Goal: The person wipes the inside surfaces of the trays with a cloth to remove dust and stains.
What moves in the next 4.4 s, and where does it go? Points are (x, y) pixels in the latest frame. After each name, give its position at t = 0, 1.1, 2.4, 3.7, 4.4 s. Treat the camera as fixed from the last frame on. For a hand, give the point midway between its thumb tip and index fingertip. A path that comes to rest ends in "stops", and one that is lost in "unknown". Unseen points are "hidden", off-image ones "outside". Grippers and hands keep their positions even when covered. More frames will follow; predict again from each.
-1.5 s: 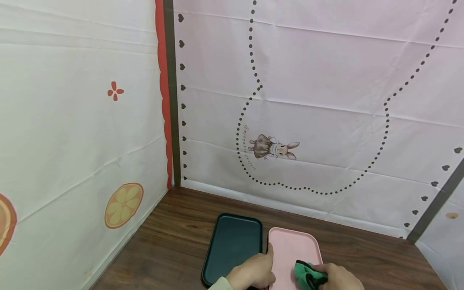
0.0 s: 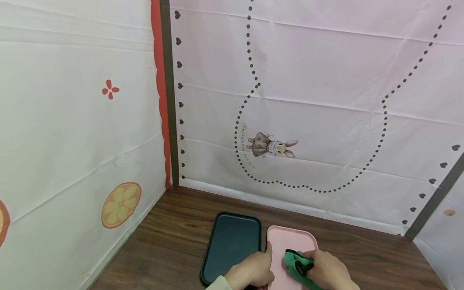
green cloth with black trim: (298, 267) (295, 261) (287, 250) (280, 241) (276, 236)
right hand: (295, 263) (289, 256) (281, 246) (273, 235) (271, 237)

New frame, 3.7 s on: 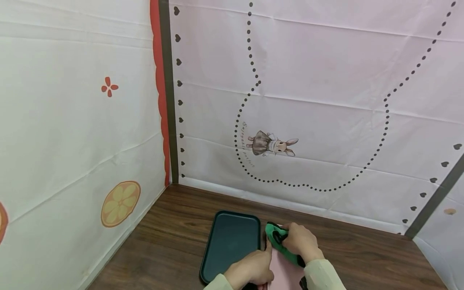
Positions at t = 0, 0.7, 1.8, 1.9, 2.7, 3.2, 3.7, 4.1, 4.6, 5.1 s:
green cloth with black trim: (280, 240) (276, 235) (286, 237) (286, 238) (296, 239) (298, 239) stops
right hand: (273, 234) (271, 236) (279, 237) (280, 237) (290, 239) (293, 239) stops

